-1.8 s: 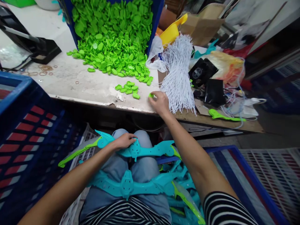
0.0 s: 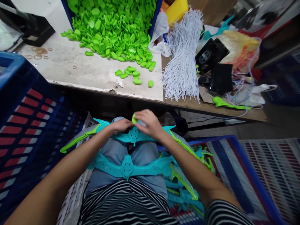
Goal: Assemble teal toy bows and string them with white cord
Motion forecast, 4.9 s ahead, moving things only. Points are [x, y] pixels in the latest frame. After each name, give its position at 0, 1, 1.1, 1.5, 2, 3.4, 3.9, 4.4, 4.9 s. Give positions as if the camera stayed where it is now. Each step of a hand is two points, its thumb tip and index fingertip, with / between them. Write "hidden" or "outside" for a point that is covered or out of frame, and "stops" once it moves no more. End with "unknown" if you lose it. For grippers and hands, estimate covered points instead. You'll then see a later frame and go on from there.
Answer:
teal toy bow with green tips: [127, 167] [127, 167] [127, 167] [128, 165] [137, 167] [133, 160] stops
small green plastic cap: [135, 119] [133, 133] stops
small green plastic cap: [150, 84] [150, 84] [150, 84] [148, 84] [147, 149] hidden hidden hidden hidden
small green plastic cap: [124, 76] [124, 76] [124, 76] [124, 76] [124, 76] [124, 76] [128, 96] [133, 122] [139, 153]
left hand: [138, 124]/[133, 129] [135, 128]/[135, 123] [134, 134]/[136, 127] [122, 176]/[132, 160] [139, 161]/[135, 161] [129, 165]/[138, 156] [125, 167]/[137, 157] [125, 168]/[138, 157] [131, 159]/[134, 150]
right hand: [134, 121]/[131, 118] [133, 133]/[133, 126] [140, 117]/[140, 114] [147, 85]/[145, 84] [147, 156]/[145, 148] [138, 105]/[136, 104] [123, 78]/[122, 80] [121, 86]/[119, 86] [140, 157]/[138, 153]

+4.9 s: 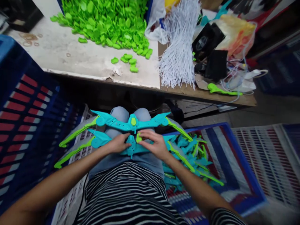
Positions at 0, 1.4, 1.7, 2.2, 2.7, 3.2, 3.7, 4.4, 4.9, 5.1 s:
small green plastic cap: [138, 137] [150, 161] [149, 162] [131, 147] [130, 148] [133, 146] stops
white cord: hidden hidden hidden hidden hidden hidden hidden [192, 116] [185, 113] [185, 114]
white cord: hidden hidden hidden hidden hidden hidden hidden [191, 118] [186, 115] [186, 115]
left hand: [131, 145]/[133, 137] [134, 146]/[132, 145] [133, 141]/[132, 142] [134, 141]/[131, 144] [134, 145]/[132, 143] [134, 140]/[131, 139] [132, 135]/[131, 133] [176, 166]/[172, 169] [179, 159]/[181, 160] [182, 158]/[185, 160]
right hand: [139, 141]/[137, 137] [153, 167]/[149, 165] [152, 166]/[148, 165] [131, 150]/[128, 146] [128, 150]/[130, 135] [180, 92]/[177, 91] [184, 88]/[184, 84] [197, 161]/[196, 162] [191, 159]/[187, 159] [189, 159]/[185, 158]

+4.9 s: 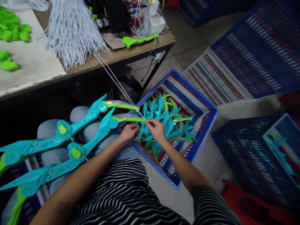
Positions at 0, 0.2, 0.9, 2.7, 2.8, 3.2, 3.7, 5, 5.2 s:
teal toy bow with green tips: [76, 153] [76, 153] [76, 153] [76, 153] [76, 153] [77, 156] [77, 164] [76, 162] [76, 162]
white cord: [117, 84] [117, 85] [118, 84] [97, 174] [97, 174] [106, 162] stops
white cord: [121, 85] [121, 86] [122, 84] [119, 86] [119, 84] [121, 84] [116, 83] [72, 133] [62, 148]
left hand: [139, 128]/[141, 127] [142, 125]/[145, 125] [146, 124]/[146, 125] unknown
right hand: [146, 122]/[145, 123] [146, 123]/[144, 124] [148, 123]/[148, 123] [146, 128]/[149, 129] [146, 128]/[149, 130] [147, 115]/[149, 116] [139, 108]/[140, 110] [137, 113]/[141, 102] [124, 110]/[125, 102]

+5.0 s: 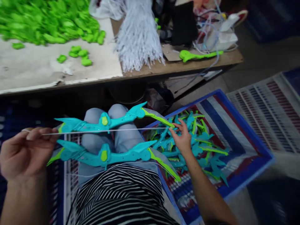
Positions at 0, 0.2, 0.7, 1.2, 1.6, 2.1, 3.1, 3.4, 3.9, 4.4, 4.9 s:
teal toy bow with green tips: [105, 122] [102, 122] [112, 122] [105, 121] [104, 120] [105, 121] [85, 132] [84, 131] [68, 131] [89, 127] [93, 127]
white cord: [112, 130] [109, 144] [78, 157] [72, 146] [69, 145] [71, 145] [61, 150] [62, 149] outside [33, 139] [80, 145]
left hand: [36, 127]/[34, 135] [39, 154]/[48, 152] [14, 158]/[32, 158] outside/[7, 142] outside/[4, 141] outside/[7, 141] outside [4, 137]/[10, 136] outside [2, 139]/[4, 132] outside
right hand: [170, 128]/[177, 119] [159, 122]/[163, 114] [87, 128]/[79, 122] [90, 125]/[86, 120] [89, 125]/[84, 120] [89, 125]/[84, 121] [0, 136]/[8, 137] outside/[10, 123] outside [6, 143]/[4, 146] outside

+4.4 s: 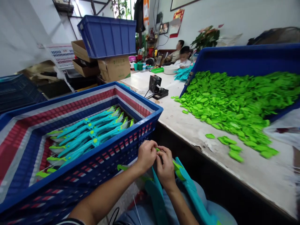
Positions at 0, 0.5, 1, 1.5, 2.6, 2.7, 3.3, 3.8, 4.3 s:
teal toy bow with green tips: [210, 219] outside outside outside outside outside outside stops
teal toy bow with green tips: [160, 212] [160, 212] [160, 212] [160, 212] [160, 212] [160, 212] outside outside outside
white cord: [137, 211] [137, 211] [137, 211] [137, 211] [137, 211] [137, 211] outside outside outside
white cord: [180, 179] outside outside outside outside outside [149, 171] stops
left hand: [154, 148]/[160, 148] [167, 150]/[165, 151] [171, 150]/[166, 149] [167, 151]/[167, 153] [167, 155]/[167, 159] [167, 156]/[168, 160] [129, 192]/[127, 196] [129, 180]/[128, 182] [138, 171]/[134, 171]
right hand: [158, 154]/[155, 154] [168, 147]/[165, 149] [167, 151]/[165, 144] [168, 151]/[162, 151] [172, 156]/[168, 158] [172, 157]/[168, 158] [136, 179]/[133, 170] [140, 184]/[139, 171] [143, 190]/[142, 176]

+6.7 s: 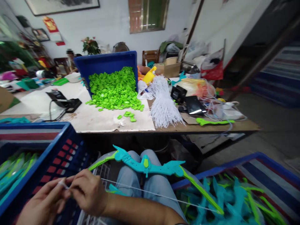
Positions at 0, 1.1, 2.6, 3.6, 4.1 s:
teal toy bow with green tips: [146, 164] [146, 164] [144, 166] [144, 194] [141, 180]
teal toy bow with green tips: [117, 191] [116, 224] outside [141, 223] [140, 189]
white cord: [145, 191] outside outside [142, 190] [151, 170]
white cord: [82, 188] [82, 188] [82, 188] [144, 170] [155, 172]
left hand: [66, 185]/[65, 182] [67, 181]/[68, 181] outside [124, 217]/[124, 196] [127, 180]/[130, 172]
right hand: [67, 192]/[67, 191] [70, 178]/[66, 181] [142, 175]/[142, 159] [149, 188]/[146, 182] [162, 165]/[160, 162]

